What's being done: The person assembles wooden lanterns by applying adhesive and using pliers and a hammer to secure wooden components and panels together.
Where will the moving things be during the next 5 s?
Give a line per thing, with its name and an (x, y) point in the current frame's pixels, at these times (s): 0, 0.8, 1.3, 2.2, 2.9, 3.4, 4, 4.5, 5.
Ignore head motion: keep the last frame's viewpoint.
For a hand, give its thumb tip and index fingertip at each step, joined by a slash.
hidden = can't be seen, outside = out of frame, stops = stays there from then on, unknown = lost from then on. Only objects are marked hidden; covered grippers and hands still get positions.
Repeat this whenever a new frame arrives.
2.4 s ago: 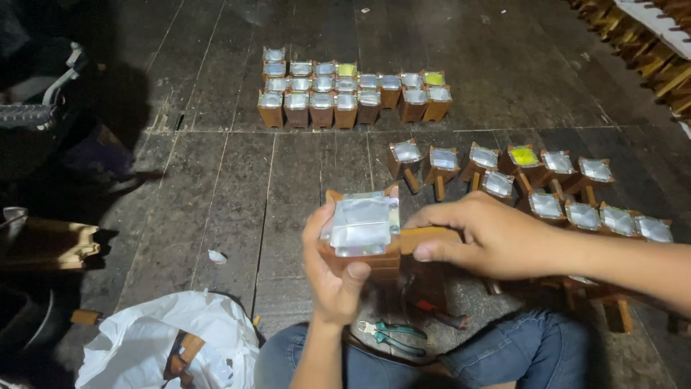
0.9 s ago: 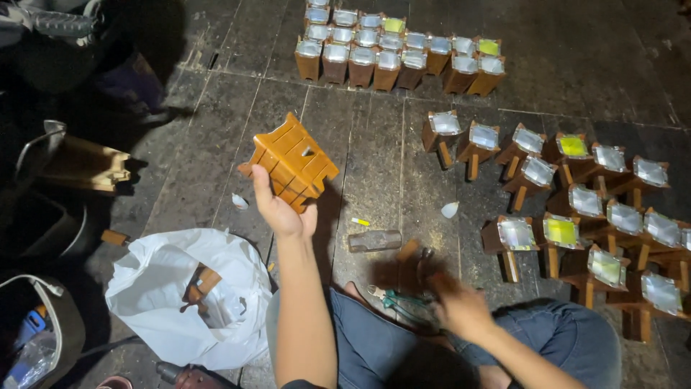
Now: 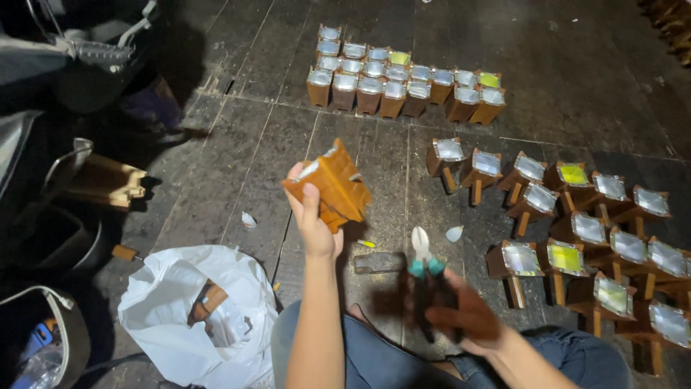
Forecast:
wooden lantern box with foil-lined top: (328, 188) (354, 198) (357, 219) (356, 236) (362, 226) (373, 212) (406, 214) (418, 211) (408, 209)
teal-handled cutting pliers: (428, 274) (419, 237) (419, 248) (415, 254) (416, 252) (432, 233) (468, 234) (487, 223) (475, 227)
left hand: (308, 187)/(301, 168) (367, 234)/(323, 192) (372, 252)/(322, 218) (364, 277)/(319, 244) (373, 266)/(330, 226) (345, 205)/(331, 166) (422, 250)/(373, 170) (419, 248)/(376, 165) (353, 188)/(394, 170)
right hand: (426, 315)/(410, 282) (433, 287)/(417, 217) (419, 289)/(406, 238) (421, 294)/(407, 242) (416, 296)/(412, 241) (451, 252)/(439, 236) (467, 274)/(461, 235) (497, 265)/(483, 224) (490, 272)/(477, 229)

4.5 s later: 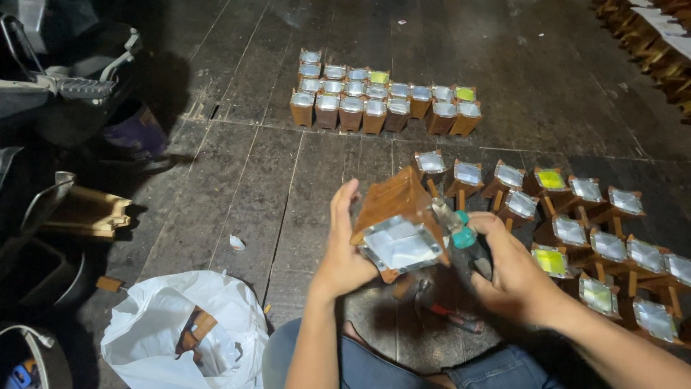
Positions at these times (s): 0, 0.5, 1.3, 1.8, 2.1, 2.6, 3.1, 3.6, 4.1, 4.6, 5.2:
wooden lantern box with foil-lined top: (397, 225) (388, 223) (395, 224) (383, 218) (385, 216) (389, 220) (370, 222) (365, 229) (373, 213) (365, 225) (365, 241)
teal-handled cutting pliers: (463, 232) (453, 237) (462, 233) (454, 232) (457, 230) (457, 226) (443, 231) (441, 228) (446, 212) (435, 227) (439, 231)
small metal screw: hidden (418, 218) (416, 213) (415, 210) (413, 210) (408, 211) (403, 212) (404, 209) (400, 212) (396, 215) (399, 219)
left hand: (401, 260)/(354, 183) (332, 206)/(372, 187) (406, 261)/(333, 180) (338, 204)/(352, 189) (406, 259)/(347, 194) (400, 272)/(331, 186) (309, 206)/(370, 206) (383, 258)/(313, 195) (397, 253)/(316, 212) (300, 204)/(346, 185) (332, 247)/(322, 182)
right hand: (478, 272)/(461, 233) (472, 280)/(456, 238) (479, 277)/(461, 229) (472, 278)/(454, 231) (473, 276)/(453, 227) (477, 272)/(460, 222) (467, 274)/(443, 230) (469, 270)/(441, 226) (463, 258)/(447, 208) (461, 264)/(435, 222) (464, 267)/(437, 226)

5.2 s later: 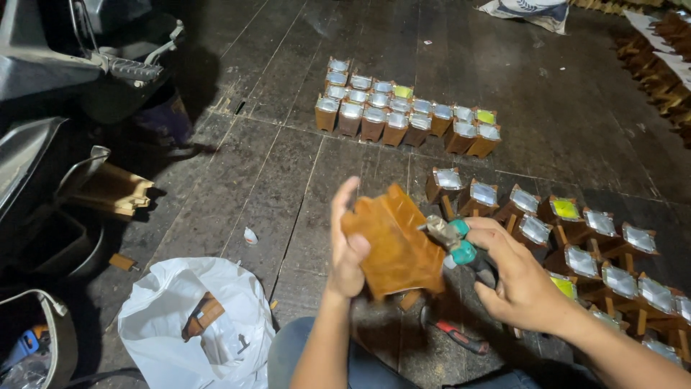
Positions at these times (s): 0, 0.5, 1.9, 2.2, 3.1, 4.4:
wooden lantern box with foil-lined top: (393, 242) (405, 225) (397, 224) (386, 229) (395, 229) (348, 214)
teal-handled cutting pliers: (461, 242) (468, 233) (465, 228) (459, 239) (468, 234) (504, 213)
small metal screw: (422, 227) (431, 210) (426, 208) (417, 226) (426, 217) (466, 177)
left hand: (364, 243)/(354, 182) (422, 265)/(359, 222) (418, 247)/(330, 194) (343, 216)/(374, 202) (389, 263)/(368, 193) (309, 200)/(340, 183)
right hand: (482, 280)/(460, 237) (485, 277)/(470, 229) (484, 270)/(469, 224) (486, 275)/(465, 234) (488, 273)/(464, 224) (511, 258)/(505, 209)

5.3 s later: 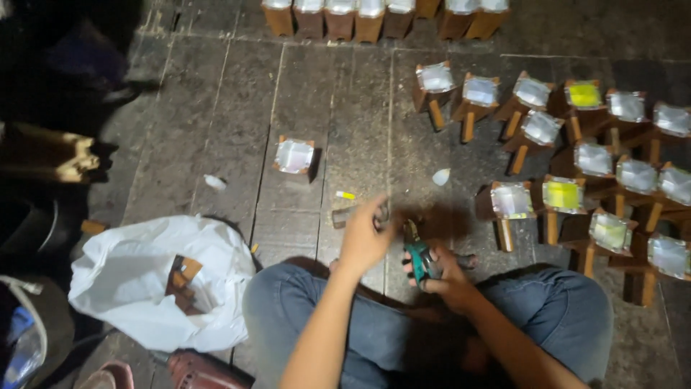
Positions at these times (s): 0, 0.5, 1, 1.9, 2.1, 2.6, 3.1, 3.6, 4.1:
small wooden handle piece: hidden hidden hidden (413, 199) (409, 198) (405, 191) (382, 200) (373, 202) (380, 202)
teal-handled cutting pliers: (419, 257) (422, 259) (420, 277) stops
small white glue bottle: (442, 176) (442, 176) (442, 176) (442, 176) (442, 176) (442, 176) (439, 178) (415, 207) (417, 214)
left hand: (398, 218)/(386, 197) (383, 206)/(389, 208) (373, 206)/(371, 210) (407, 201)/(406, 195) (411, 203)/(411, 187) (412, 195)/(411, 185) (392, 204)/(388, 194) (377, 208)/(374, 196) (384, 210)/(382, 197)
right hand: (417, 287)/(429, 261) (434, 288)/(415, 248) (415, 228)/(422, 214) (414, 206)/(412, 192) (411, 204)/(406, 190) (438, 190)/(452, 186) (438, 182)/(441, 176) (410, 215)/(412, 205) (411, 219)/(408, 210)

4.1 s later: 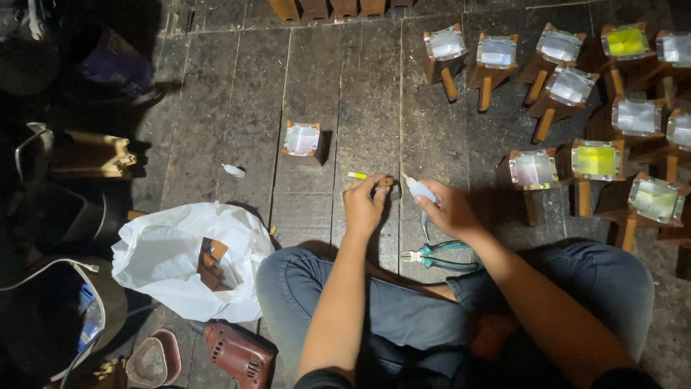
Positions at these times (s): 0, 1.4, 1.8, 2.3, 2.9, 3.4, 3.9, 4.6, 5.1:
small white glue bottle: (421, 191) (415, 192) (413, 191) (414, 190) (417, 184) (414, 189) (415, 189) (441, 166) (452, 173)
right hand: (415, 197)/(413, 188) (408, 196)/(407, 190) (407, 195)/(407, 190) (408, 195)/(406, 186) (411, 191)/(410, 183) (409, 195)/(406, 188) (409, 195)/(406, 188) (430, 177)/(436, 164) (447, 179)/(456, 171)

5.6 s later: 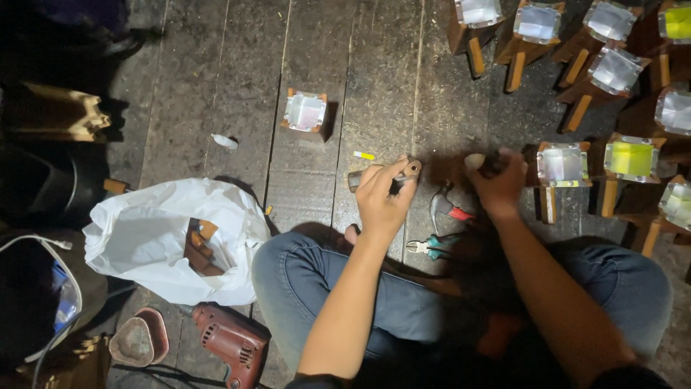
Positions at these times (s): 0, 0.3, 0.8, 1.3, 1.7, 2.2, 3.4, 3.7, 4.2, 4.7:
small wooden handle piece: (412, 169) (406, 166) (417, 170) (404, 171) (397, 173) stops
claw hammer with red and black handle: (457, 213) (457, 213) (457, 213) (457, 213) hidden hidden (452, 213) (455, 210) (450, 180) (428, 179)
small metal screw: (402, 178) (397, 175) (414, 182) (425, 167) (407, 168) (408, 170) hidden hidden hidden hidden
left hand: (411, 170)/(406, 162) (406, 174)/(400, 161) (418, 180)/(411, 169) (409, 177)/(401, 169) (404, 182)/(395, 172) stops
right hand: (472, 162)/(504, 154) (423, 189)/(438, 183) (416, 178)/(423, 180) (432, 171)/(439, 167) (411, 168)/(415, 165) (413, 172)/(414, 172) (456, 233)/(459, 214) (463, 224)/(466, 212) (450, 197)/(445, 186) (428, 189)/(429, 173)

